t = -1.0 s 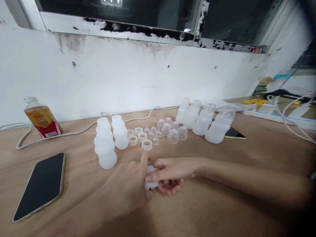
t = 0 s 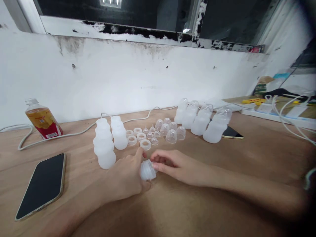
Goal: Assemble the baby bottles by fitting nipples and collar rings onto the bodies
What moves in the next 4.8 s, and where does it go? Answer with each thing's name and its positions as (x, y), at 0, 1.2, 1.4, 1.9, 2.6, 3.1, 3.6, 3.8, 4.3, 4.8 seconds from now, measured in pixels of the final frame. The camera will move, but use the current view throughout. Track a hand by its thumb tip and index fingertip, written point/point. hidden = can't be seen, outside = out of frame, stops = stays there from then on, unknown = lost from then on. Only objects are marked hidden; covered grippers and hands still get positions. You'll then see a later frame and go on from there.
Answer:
frosted bottle body: (142, 171) (126, 148) (124, 147) stops
translucent collar ring: (149, 170) (173, 164) (172, 163) (156, 167) (151, 160) (138, 151) (135, 149) stops
clear silicone nipple: hidden (175, 159) (174, 159) (158, 162) (166, 146) (165, 140) stops
slim frosted bottle body: (214, 132) (214, 132) (214, 132) (214, 132) (214, 132) (214, 132) (214, 132) (217, 130) (195, 151) (173, 171)
clear dome cap: (224, 115) (224, 115) (224, 115) (224, 115) (224, 115) (224, 115) (224, 115) (218, 124) (207, 144) (195, 165)
translucent collar ring: (221, 120) (221, 120) (221, 120) (221, 120) (221, 120) (221, 120) (221, 120) (214, 130) (200, 149) (186, 167)
left hand: (148, 183)/(147, 162) (130, 143)/(123, 133) (129, 142)/(124, 132) (144, 154)/(143, 141) (149, 167)/(149, 163) (151, 167)/(139, 153) (151, 167)/(143, 155) (151, 167)/(146, 156) (173, 180)/(165, 155) (185, 180)/(174, 158)
right hand: (154, 164)/(152, 165) (177, 164)/(174, 161) (175, 163)/(172, 161) (159, 164)/(155, 162) (164, 148)/(164, 149) (164, 140)/(164, 138) (163, 139)/(160, 133) (206, 117)/(211, 104) unknown

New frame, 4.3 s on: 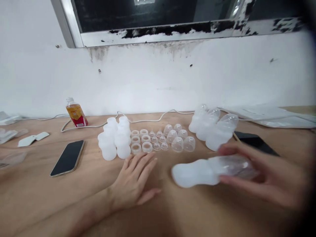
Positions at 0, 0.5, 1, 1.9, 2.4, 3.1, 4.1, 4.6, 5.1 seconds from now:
slim frosted bottle body: (194, 166) (164, 181) (132, 169) (138, 169) (150, 167) (153, 173) (154, 172) (154, 175) (151, 177)
clear dome cap: (208, 164) (189, 182) (199, 163) (185, 153) stops
translucent collar ring: (200, 167) (180, 181) (147, 164) (153, 165) (164, 163) (168, 172) (168, 170) (168, 173) (168, 176)
clear silicone nipple: hidden (187, 182) (155, 161) (161, 162) (170, 162) (176, 170) (175, 169) (175, 175) (177, 176)
left hand: (157, 188)/(157, 162) (171, 193)/(167, 168) (140, 176)/(138, 158) (146, 178)/(145, 158) (156, 177)/(152, 156) (158, 184)/(156, 162) (160, 185)/(158, 161) (160, 187)/(158, 162) (162, 198)/(162, 167)

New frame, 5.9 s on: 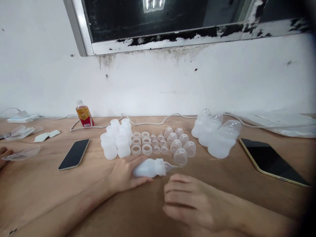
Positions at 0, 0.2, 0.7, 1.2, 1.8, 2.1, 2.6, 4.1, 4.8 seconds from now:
slim frosted bottle body: (145, 169) (144, 166) (145, 169) (146, 169) (102, 164) (105, 158) (110, 150) (105, 153) (104, 154)
translucent collar ring: (160, 167) (158, 163) (161, 167) (164, 169) (155, 176) (150, 176) (146, 173) (145, 174) (144, 167)
clear silicone nipple: (169, 167) (167, 162) (169, 170) (170, 170) (159, 173) (152, 173) (147, 168) (147, 169) (145, 160)
left hand: (151, 181)/(151, 158) (150, 176)/(149, 156) (151, 180)/(151, 160) (151, 179)/(151, 158) (106, 169)/(103, 157) (107, 162)/(105, 150) (124, 178)/(125, 169) (108, 158)/(103, 144) (146, 173)/(146, 157)
right hand: (175, 208)/(166, 209) (172, 184)/(162, 179) (171, 175)/(163, 172) (169, 171)/(161, 162) (161, 175)/(153, 173) (152, 176)/(145, 171) (141, 166)/(142, 163) (142, 165)/(143, 167) (146, 160)/(140, 156)

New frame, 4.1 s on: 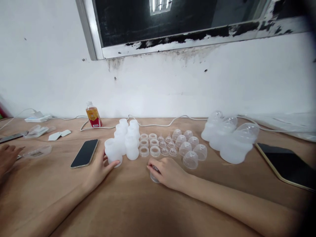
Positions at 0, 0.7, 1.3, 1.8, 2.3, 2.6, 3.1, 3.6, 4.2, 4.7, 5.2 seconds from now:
translucent collar ring: (155, 176) (153, 169) (150, 162) (154, 160) (155, 159) stops
clear silicone nipple: (156, 170) (154, 161) (162, 159) (169, 162) (168, 159) stops
frosted bottle body: (235, 151) (235, 151) (235, 151) (235, 151) (235, 151) (235, 151) (238, 150) (203, 166) (161, 185) (151, 176) (161, 179)
clear dome cap: (248, 132) (248, 132) (248, 132) (248, 132) (248, 132) (248, 132) (247, 132) (221, 155) (183, 187) (209, 167) (206, 161)
translucent collar ring: (243, 139) (243, 139) (243, 139) (243, 139) (243, 139) (243, 139) (243, 138) (211, 159) (170, 186) (161, 176) (169, 177)
clear silicone nipple: hidden hidden hidden hidden hidden hidden hidden hidden (181, 187) (170, 176) (179, 178)
left hand: (117, 158)/(112, 144) (155, 175)/(155, 159) (146, 171)/(152, 167) (150, 173)/(157, 170) (151, 174)/(157, 172) (154, 176)/(156, 178) (154, 174)/(157, 177) (162, 184)/(167, 172) (178, 205)/(168, 181) (169, 191)/(160, 172) (176, 194)/(167, 171)
right hand: (150, 166)/(151, 169) (155, 161)/(149, 157) (163, 164)/(159, 153) (170, 158)/(169, 160) (168, 161)/(166, 150) (171, 157)/(168, 145) (236, 133)/(243, 124) unknown

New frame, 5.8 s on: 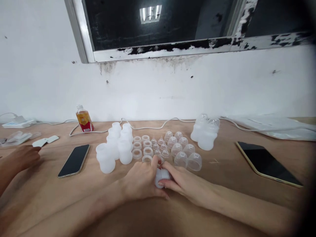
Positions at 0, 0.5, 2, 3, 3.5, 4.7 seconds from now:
frosted bottle body: (156, 179) (150, 179) (126, 170) (123, 161) stops
translucent collar ring: (163, 178) (160, 179) (155, 189) (154, 186) (147, 186) (138, 160)
clear silicone nipple: (170, 179) (170, 178) (163, 189) (163, 185) (167, 175) (168, 161)
left hand: (170, 199)/(160, 165) (162, 200)/(157, 168) (128, 168)/(124, 151) (149, 187)/(145, 160) (154, 200)/(153, 181) (140, 166)/(140, 165)
right hand: (160, 182)/(158, 173) (180, 222)/(168, 222) (168, 191)/(163, 181) (163, 192)/(165, 192) (171, 181)/(167, 181) (165, 161)/(167, 155)

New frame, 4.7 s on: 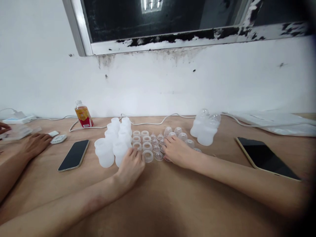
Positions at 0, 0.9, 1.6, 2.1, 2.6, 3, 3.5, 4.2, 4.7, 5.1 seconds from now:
frosted bottle body: (206, 136) (193, 163) (164, 193) (141, 183) (151, 177) (156, 173) (158, 172) (85, 182) (98, 166) (103, 165)
clear dome cap: (214, 120) (238, 148) (185, 191) (191, 176) (197, 163) stops
translucent collar ring: (211, 126) (218, 154) (172, 190) (150, 180) (158, 174) (163, 173) (166, 171) (153, 196) (141, 196) (142, 198)
clear silicone nipple: hidden (233, 149) (181, 190) (159, 178) (167, 172) (170, 173) (173, 168) (156, 193) (148, 193) (143, 193)
left hand: (139, 160)/(139, 160) (187, 194)/(175, 151) (177, 208)/(171, 183) (152, 191)/(147, 173) (162, 185)/(156, 168) (165, 185)/(161, 160) (163, 179)/(161, 156) (92, 174)/(86, 169) (108, 162)/(100, 149) (107, 163)/(94, 148)
right hand: (164, 155)/(166, 150) (211, 168)/(203, 151) (169, 203)/(162, 187) unknown

